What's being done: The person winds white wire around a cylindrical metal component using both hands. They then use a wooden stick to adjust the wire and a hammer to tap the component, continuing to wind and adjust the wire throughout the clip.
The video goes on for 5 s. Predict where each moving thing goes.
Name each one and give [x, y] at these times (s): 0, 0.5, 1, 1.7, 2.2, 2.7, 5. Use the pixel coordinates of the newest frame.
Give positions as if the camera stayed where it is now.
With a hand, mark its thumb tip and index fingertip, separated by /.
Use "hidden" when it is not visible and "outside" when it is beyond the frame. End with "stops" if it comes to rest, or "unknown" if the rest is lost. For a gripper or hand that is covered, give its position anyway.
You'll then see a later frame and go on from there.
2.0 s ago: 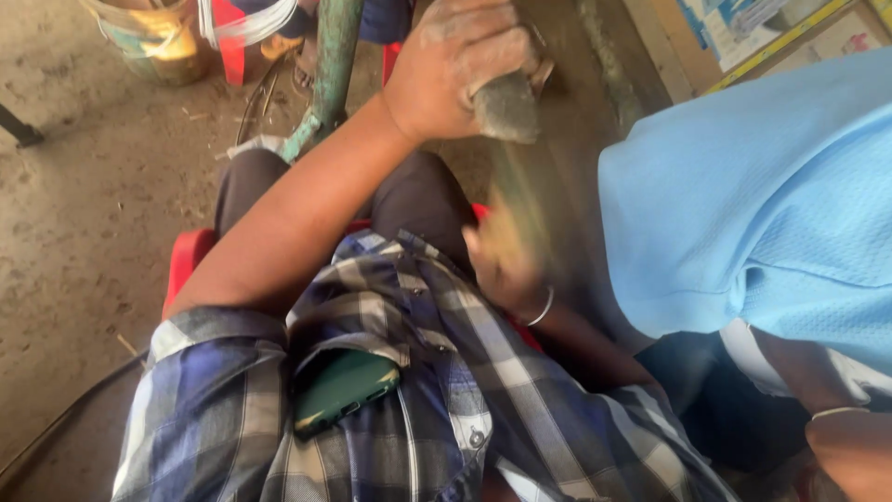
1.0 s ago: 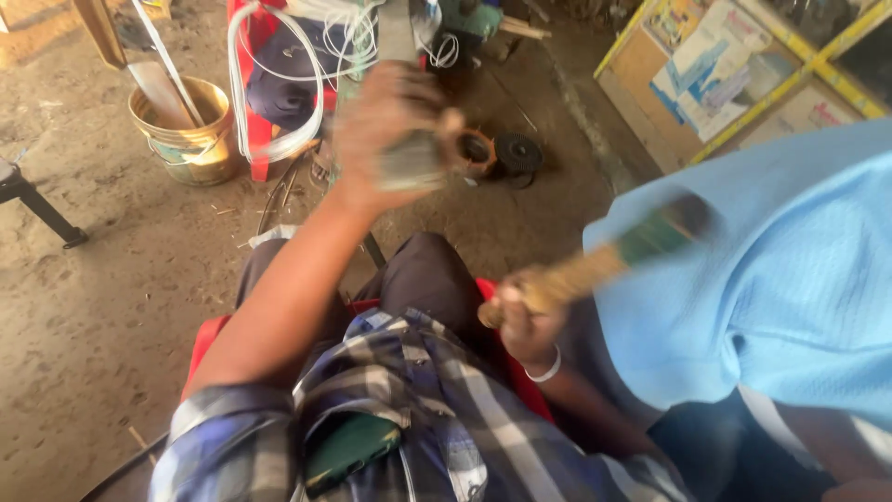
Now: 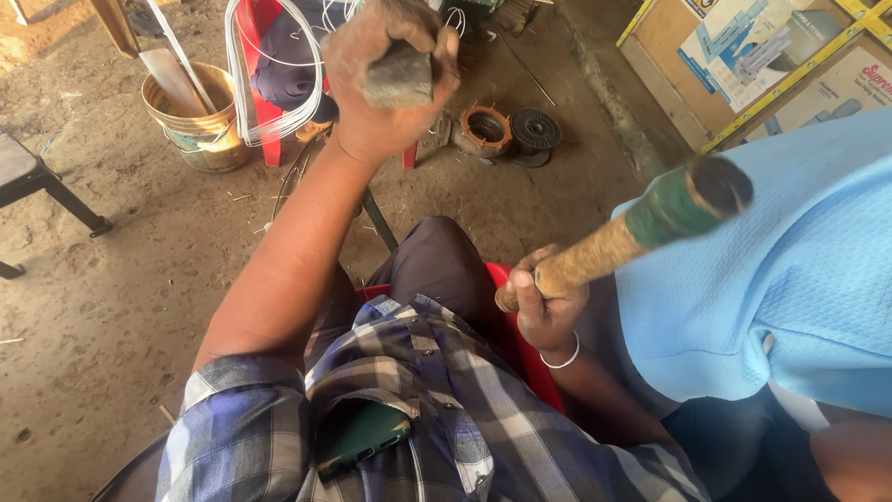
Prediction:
wooden mallet with green tape: [624, 240] [395, 257] [363, 230] [386, 161] [402, 285] [382, 273] hidden
flat grey metal bar: [400, 63] [416, 62] [411, 74] [409, 57] [396, 48] [422, 70] [422, 36]
left hand: [455, 39]/[422, 46] [459, 54]/[434, 54] [443, 70]/[415, 72] [431, 70]/[414, 83] [429, 76]/[378, 69] [446, 109]/[415, 97] [459, 79]/[398, 81]
right hand: [518, 272]/[524, 261] [445, 292]/[483, 235] [428, 280]/[464, 225] [427, 271]/[458, 223] [438, 317]/[455, 262] [435, 314]/[455, 257] unknown

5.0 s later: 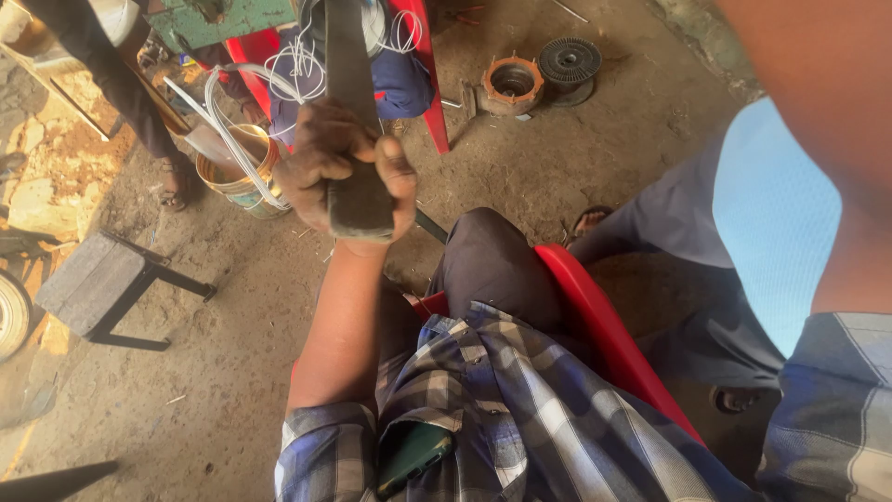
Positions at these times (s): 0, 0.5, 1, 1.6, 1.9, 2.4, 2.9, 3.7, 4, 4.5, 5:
wooden mallet with green tape: hidden hidden [581, 47] [369, 286] [396, 274] [408, 284] [523, 199] [576, 279] [593, 301] [549, 302] [534, 263]
flat grey metal bar: [351, 123] [346, 116] [344, 128] [378, 112] [396, 111] [390, 106] [318, 314] [535, 269] [560, 286] [536, 250] [536, 250]
left hand: [397, 146]/[346, 167] [394, 143]/[355, 156] [376, 150]/[340, 173] [414, 120]/[383, 150] [433, 119]/[410, 153] [427, 122]/[405, 144] [267, 397]/[224, 358] [432, 275]/[431, 247] [399, 252]/[399, 244] [440, 298]/[429, 283] [428, 288]/[421, 279]

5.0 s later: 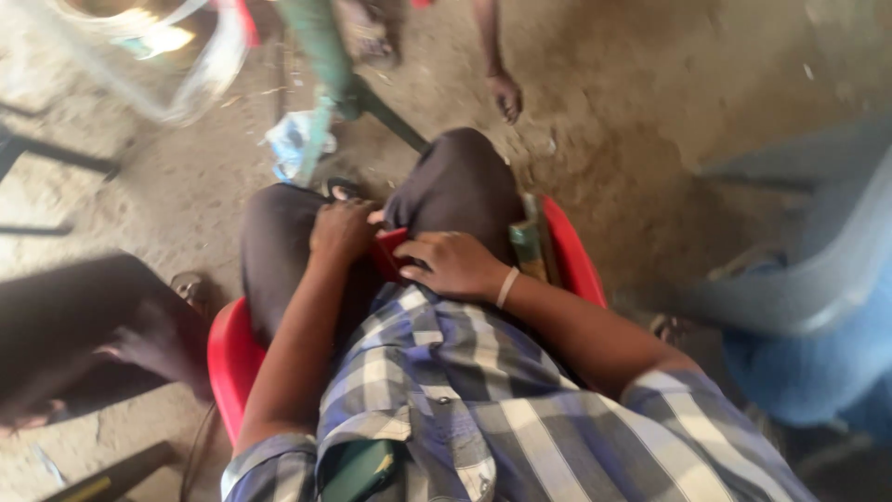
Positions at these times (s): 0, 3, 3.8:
right hand: [406, 275]/[403, 258] [415, 241]/[411, 224] [417, 242]/[414, 224]

